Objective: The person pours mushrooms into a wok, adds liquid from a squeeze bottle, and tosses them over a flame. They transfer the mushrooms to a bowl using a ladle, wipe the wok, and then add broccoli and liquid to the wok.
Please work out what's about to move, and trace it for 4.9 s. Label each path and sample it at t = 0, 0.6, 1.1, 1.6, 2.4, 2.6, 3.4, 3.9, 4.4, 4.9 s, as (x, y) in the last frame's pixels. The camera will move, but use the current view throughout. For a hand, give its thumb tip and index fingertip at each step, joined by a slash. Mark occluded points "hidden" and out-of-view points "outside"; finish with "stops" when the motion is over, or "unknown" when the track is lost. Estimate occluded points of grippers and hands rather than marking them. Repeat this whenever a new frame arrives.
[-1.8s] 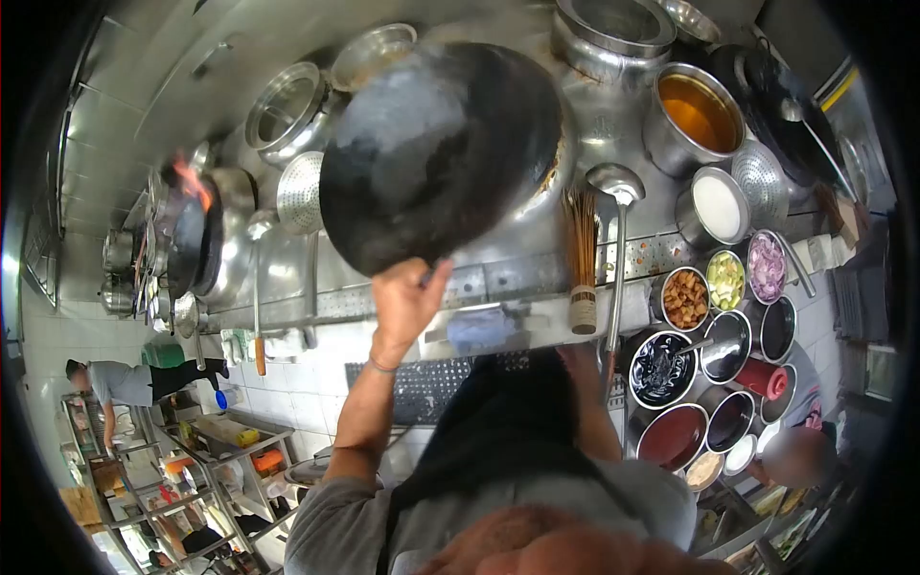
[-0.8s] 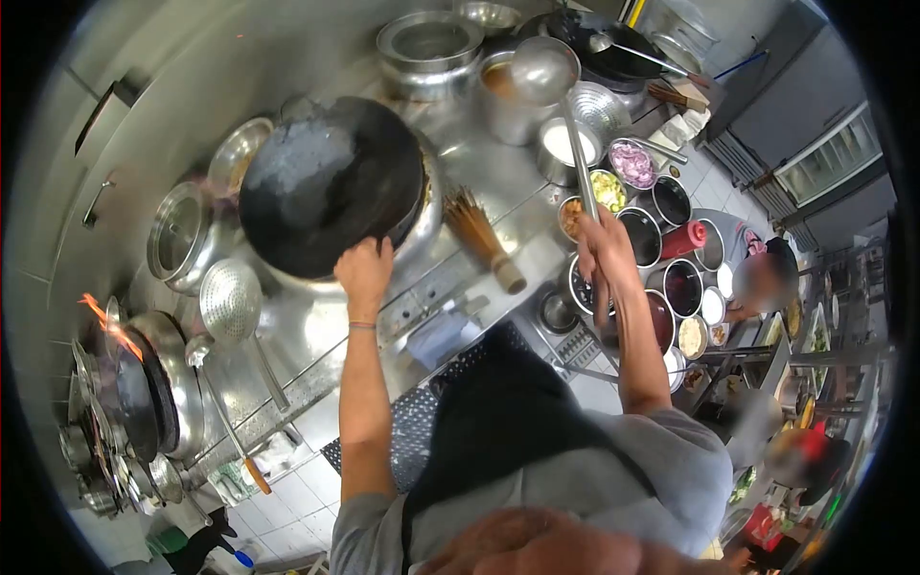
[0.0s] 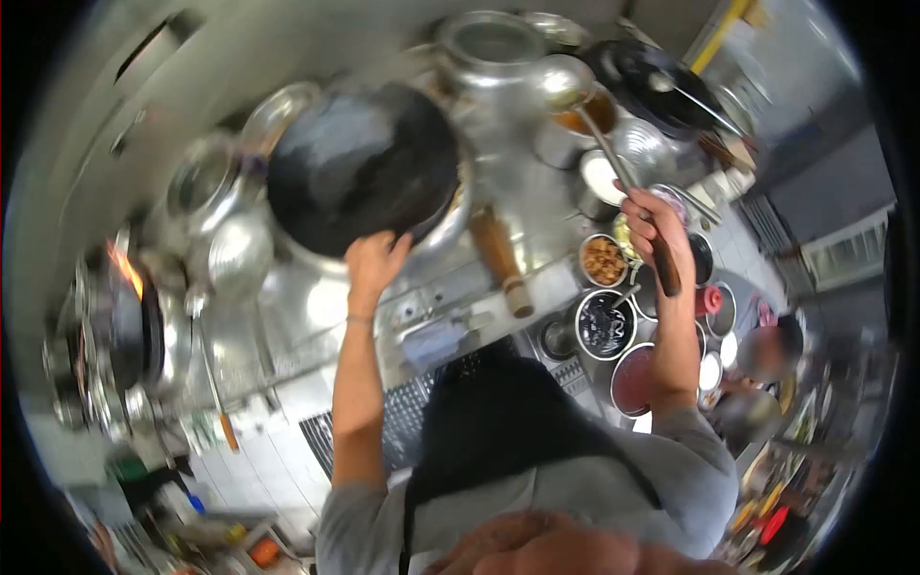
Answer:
black wok: (364, 170) (353, 181) (352, 178) (338, 195) (390, 197) (409, 215) (415, 239) (351, 205) (327, 244) (325, 235)
long steel ladle: (607, 155) (608, 146) (612, 143) (460, 175) (537, 296) stops
steel mushroom pot: hidden hidden hidden hidden outside outside outside (636, 522) (408, 203) (386, 182)
brown mushrooms: hidden hidden hidden hidden outside outside outside (641, 529) (406, 219) (317, 249)
left hand: (409, 237)/(390, 252) (405, 239)/(391, 251) (406, 240)/(392, 251) (404, 242)/(391, 249) (401, 226)/(382, 218) (403, 230)/(384, 229) (399, 244)/(395, 231) (394, 248)/(383, 250) (398, 322)/(387, 329) (396, 321)/(386, 329)
right hand: (633, 191)/(618, 186) (601, 181)/(602, 183) (622, 168)/(621, 176) (480, 226)/(476, 211) (577, 402)/(589, 389) (621, 531)/(625, 528) outside (648, 552)/(666, 530) (433, 212)/(435, 214) (406, 202)/(406, 198)

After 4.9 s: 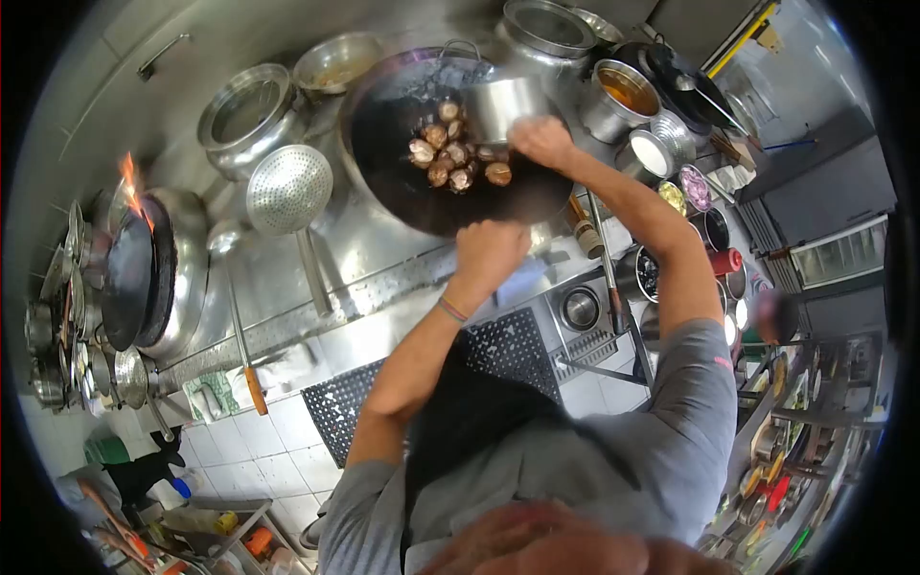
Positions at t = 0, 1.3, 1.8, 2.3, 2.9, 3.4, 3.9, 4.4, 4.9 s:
black wok: (457, 141) (505, 147) (513, 142) (526, 139) (534, 121) (482, 109) (469, 127) (457, 122) (476, 133)
steel mushroom pot: (506, 111) (732, 485) outside outside outside hidden hidden hidden hidden
red squeeze bottle: (724, 262) (724, 262) (724, 262) (724, 262) (723, 255) (779, 177) (600, 121) (620, 132) (655, 183)
brown mushrooms: (454, 149) (518, 134) (519, 140) (524, 127) (539, 123) (500, 112) (478, 125) (466, 126) (486, 159)
left hand: (525, 230)/(508, 241) (514, 152)/(489, 143) (518, 162)/(492, 157) (528, 156)/(507, 145) (538, 157)/(525, 146) (518, 160)/(503, 170) (519, 166)/(504, 170) (518, 161)/(503, 166) (531, 187)/(517, 199)
right hand: (516, 134)/(517, 130) (697, 493)/(700, 492) outside (721, 321)/(730, 317) (721, 247)/(731, 252) (772, 171)/(782, 158) (606, 136)/(586, 94) (635, 140)/(618, 109) (648, 199)/(647, 148)

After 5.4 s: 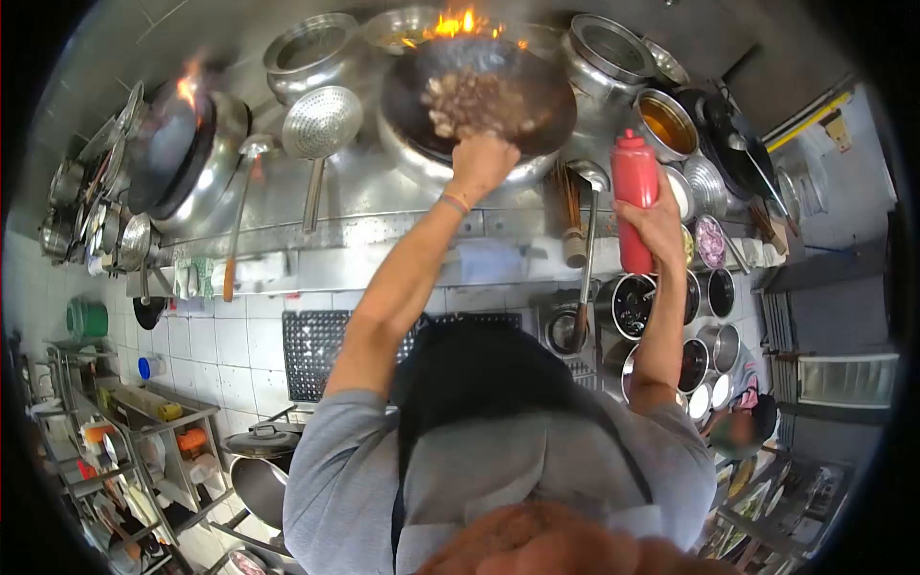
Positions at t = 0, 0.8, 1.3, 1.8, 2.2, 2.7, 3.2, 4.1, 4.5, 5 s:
red squeeze bottle: (635, 201) (597, 131) (653, 202) (624, 222) (635, 216) (608, 164) (617, 134) (627, 223) (597, 150) (628, 177)
brown mushrooms: (477, 105) (488, 96) (462, 102) (453, 119) (453, 117) (452, 115) (473, 92) (477, 81) (488, 93) (473, 106)
left hand: (515, 157)/(501, 167) (508, 144)/(489, 149) (506, 148)/(489, 157) (508, 171)/(489, 182) (509, 137)/(490, 147) (497, 143)/(483, 150) (499, 139)/(480, 150) (497, 184)/(478, 197) (503, 138)/(489, 146) (501, 150)/(487, 155)
right hand: (619, 211)/(646, 165) (612, 146)/(604, 116) (646, 210)/(661, 157) (611, 224)/(639, 178) (616, 216)/(647, 171) (595, 170)/(602, 124) (621, 148)/(610, 110) (612, 228)/(641, 181) (601, 168)/(599, 131) (623, 189)/(629, 146)

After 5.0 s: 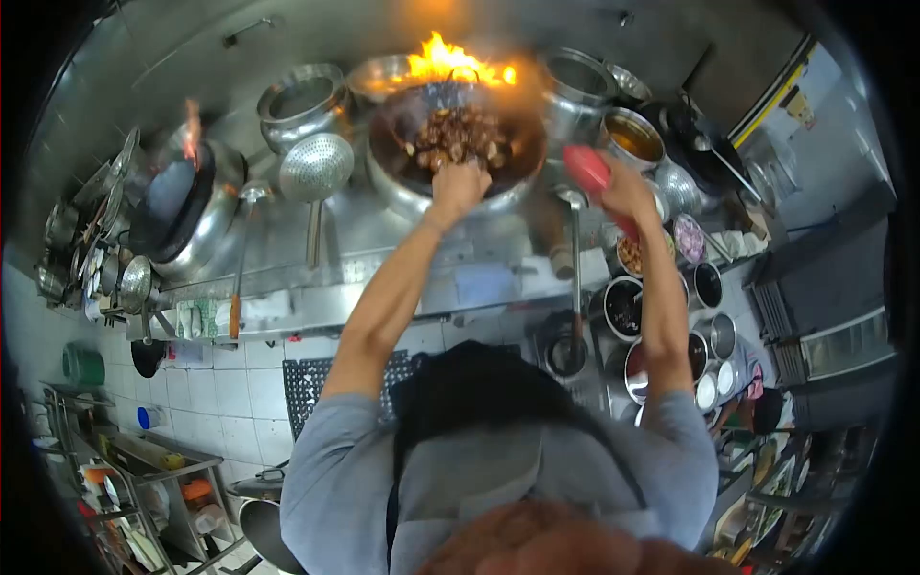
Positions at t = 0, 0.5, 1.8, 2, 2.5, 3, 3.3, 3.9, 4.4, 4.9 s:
black wok: (457, 138) (458, 133) (455, 127) (456, 130) (480, 138) (464, 146) (462, 137) (459, 132) (457, 124) (464, 136)
red squeeze bottle: (599, 184) (589, 228) (552, 147) (580, 142) (611, 239) (631, 257) (623, 252) (666, 275) (727, 309) (703, 316)
brown mushrooms: (457, 139) (457, 136) (468, 138) (460, 135) (485, 161) (468, 152) (478, 147) (461, 149) (460, 144) (461, 141)
left hand: (485, 176)/(473, 183) (487, 183)/(479, 192) (481, 168)/(470, 179) (481, 166)/(469, 179) (494, 170)/(477, 178) (488, 193)/(470, 207) (491, 164)/(477, 177) (470, 170)/(452, 176) (473, 167)/(456, 174) (481, 169)/(469, 179)
right hand: (597, 195)/(596, 156) (574, 234)/(598, 191) (563, 163)/(552, 134) (583, 165)/(574, 130) (599, 240)/(628, 205) (615, 254)/(646, 229) (608, 250)/(636, 226) (660, 270)/(687, 256) (721, 297)/(740, 308) (700, 304)/(725, 312)

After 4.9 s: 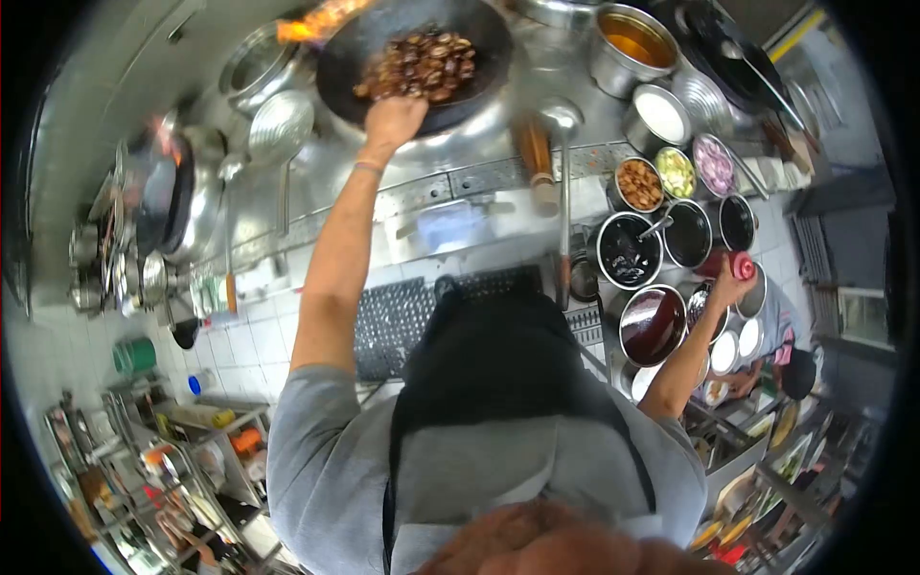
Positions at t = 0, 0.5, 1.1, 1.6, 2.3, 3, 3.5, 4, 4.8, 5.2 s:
black wok: (414, 63) (396, 85) (407, 80) (394, 59) (394, 59) (394, 59) (394, 59) (394, 59) (409, 71) (396, 95)
long steel ladle: (565, 194) (565, 194) (565, 194) (565, 194) (565, 194) (565, 194) (565, 194) (561, 183) (518, 143) (480, 131)
folded white cloth: hidden hidden hidden hidden (187, 313) (198, 305) (177, 359) (353, 213) (379, 162) (391, 141)
brown mushrooms: (418, 66) (405, 93) (415, 72) (409, 70) (409, 70) (409, 70) (409, 70) hidden hidden (392, 98)
left hand: (421, 102)/(413, 115) (419, 122)/(408, 139) (419, 111)/(411, 128) (374, 168)/(368, 161) (251, 350)/(256, 349) (211, 297)/(208, 304) (194, 375)/(187, 330) (344, 198)/(364, 193) (393, 102)/(402, 106) (395, 124)/(403, 124)
right hand: (724, 252)/(754, 265) (724, 254)/(766, 271) (585, 257)/(598, 240) (529, 249)/(528, 235) (398, 229)/(390, 222) (359, 269)/(354, 263) (524, 248)/(526, 236) (554, 255)/(573, 234) (537, 173)/(528, 137) (511, 161)/(498, 130)

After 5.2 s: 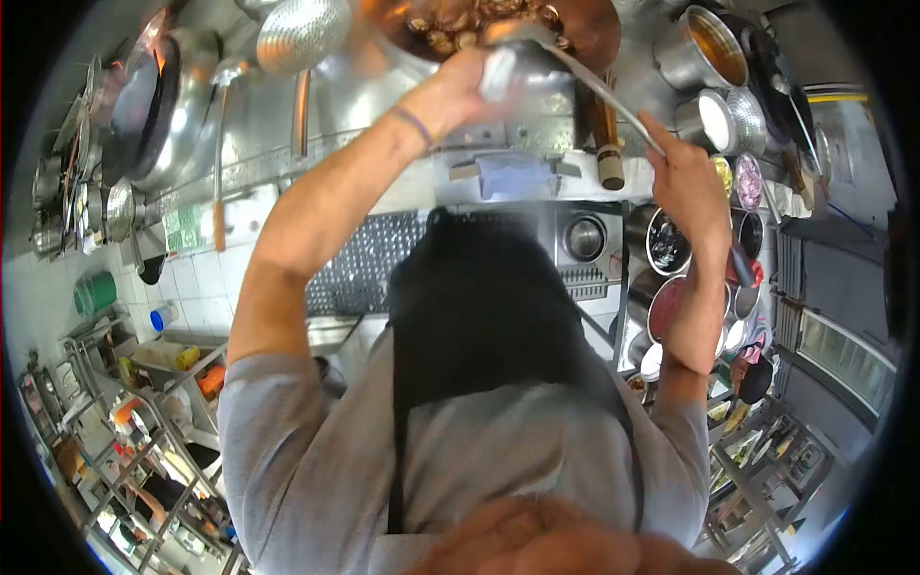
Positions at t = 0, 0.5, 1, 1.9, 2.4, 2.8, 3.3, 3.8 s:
black wok: (492, 20) (499, 22) (499, 24) (501, 19) outside outside outside (510, 11)
long steel ladle: (611, 101) (611, 81) (585, 56) (600, 58) (607, 88) (617, 106) (614, 84) (607, 56)
folded white cloth: (497, 73) (484, 65) (496, 75) (483, 75) (490, 50) (498, 65) (482, 79) (495, 121)
brown mushrooms: (474, 20) hidden hidden hidden outside outside (465, 4) outside
left hand: (498, 53)/(509, 57) (487, 46)/(491, 53) (492, 57)/(503, 62) (483, 54)/(492, 65) (488, 21)/(494, 29) (503, 48)/(509, 53) (487, 62)/(488, 70) (493, 81)/(495, 94)
right hand: (648, 149)/(640, 112) (651, 145)/(649, 108) (611, 102)/(609, 73) (628, 105)/(628, 76) (633, 132)/(630, 99) (639, 148)/(636, 110) (652, 141)/(648, 105) (637, 101)/(636, 76)

